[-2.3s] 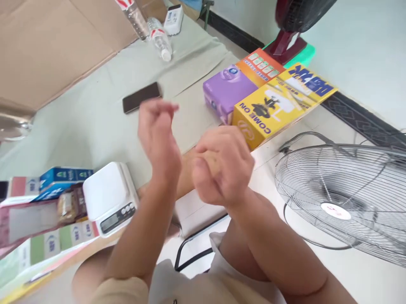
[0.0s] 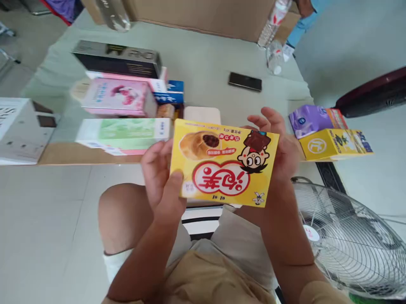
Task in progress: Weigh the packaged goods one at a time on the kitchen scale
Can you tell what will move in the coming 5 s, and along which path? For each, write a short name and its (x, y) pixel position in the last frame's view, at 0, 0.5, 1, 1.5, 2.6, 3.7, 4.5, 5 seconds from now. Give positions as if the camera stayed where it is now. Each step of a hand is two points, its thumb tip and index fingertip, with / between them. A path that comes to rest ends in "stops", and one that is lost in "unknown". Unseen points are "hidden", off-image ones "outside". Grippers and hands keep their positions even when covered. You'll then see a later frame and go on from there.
yellow cream puff box: (223, 164) (276, 143) (281, 136) (282, 136) (284, 134) (293, 135) stops
left hand: (184, 167)/(165, 146) (276, 119)/(276, 119) (280, 118)/(281, 117) (282, 116)/(279, 109) (284, 110)/(281, 108) (218, 161)/(197, 170) unknown
right hand: (275, 142)/(260, 116) (318, 150)/(309, 142) (298, 154)/(303, 144) (302, 151)/(302, 145) (308, 151)/(304, 144) (274, 151)/(287, 136) (289, 148)/(291, 139) (294, 150)/(292, 141)

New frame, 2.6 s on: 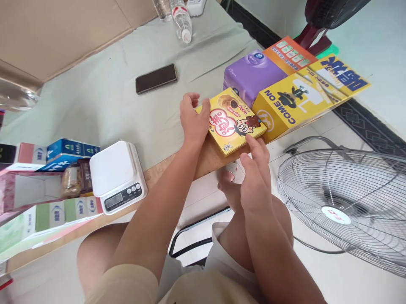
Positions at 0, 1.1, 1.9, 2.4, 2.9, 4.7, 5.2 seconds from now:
yellow cream puff box: (231, 122) (237, 121) (234, 123) (236, 123) (238, 123) (242, 130) (242, 130)
pink glass cup box: (32, 191) (32, 191) (32, 191) (32, 191) (32, 191) (18, 199) outside
left hand: (206, 97)/(199, 97) (98, 248)/(84, 265) unknown
right hand: (242, 155)/(245, 137) (212, 163)/(221, 134) (218, 159)/(226, 137) (223, 160)/(228, 139) (222, 160)/(227, 139) outside unknown

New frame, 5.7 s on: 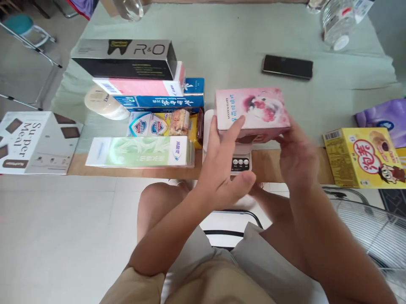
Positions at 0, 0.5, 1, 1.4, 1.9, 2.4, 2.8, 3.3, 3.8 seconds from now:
pink glass cup box: (252, 114) (244, 108) (237, 107) (269, 104) (404, 76) (371, 88) (359, 94) (380, 95) (383, 96)
white Super Meal box: (38, 144) (38, 144) hidden hidden hidden hidden outside hidden hidden
right hand: (296, 139)/(276, 111) (294, 133)/(269, 121) (281, 132)/(257, 114) (301, 144)/(280, 112) outside/(405, 95) (368, 132)/(379, 115) (352, 134)/(343, 133) (356, 132)/(342, 133) (370, 136)/(361, 124)

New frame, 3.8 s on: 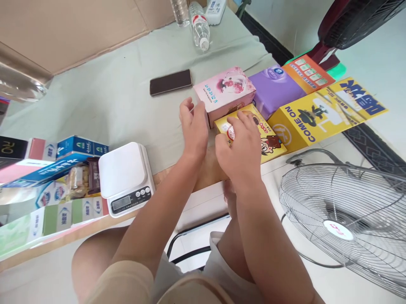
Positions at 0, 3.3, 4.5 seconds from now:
right hand: (223, 136)/(221, 124) (77, 253)/(78, 185) (133, 169)/(140, 154)

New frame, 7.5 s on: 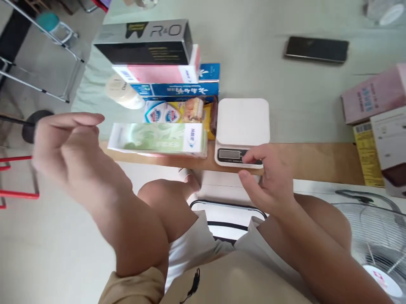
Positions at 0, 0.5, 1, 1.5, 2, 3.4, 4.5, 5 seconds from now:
green toothpaste box: (156, 139) (159, 142) (221, 133) (275, 110) (250, 113) (253, 110) (339, 133) (337, 131)
right hand: (240, 169)/(243, 166) (193, 159)/(199, 140) (249, 169)/(272, 137) (277, 145)/(301, 129) (249, 147)/(263, 125) (262, 138)/(255, 123) (333, 181)/(332, 155) (327, 179)/(323, 182)

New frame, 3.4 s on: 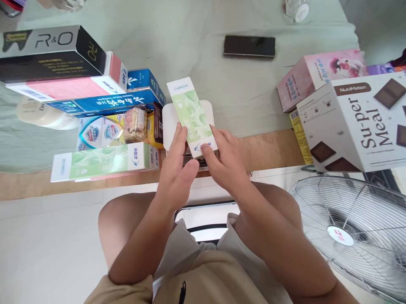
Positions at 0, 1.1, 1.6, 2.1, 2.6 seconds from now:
green toothpaste box: (192, 117) (263, 126) (265, 124) (274, 117) (278, 115)
left hand: (196, 159)/(190, 122) (288, 164)/(276, 139) (281, 157)/(273, 146) (300, 155)/(284, 134) (301, 156)/(287, 133)
right hand: (204, 144)/(201, 128) (271, 173)/(273, 147) (269, 171)/(270, 173) (268, 172)/(264, 160) (271, 173)/(264, 154)

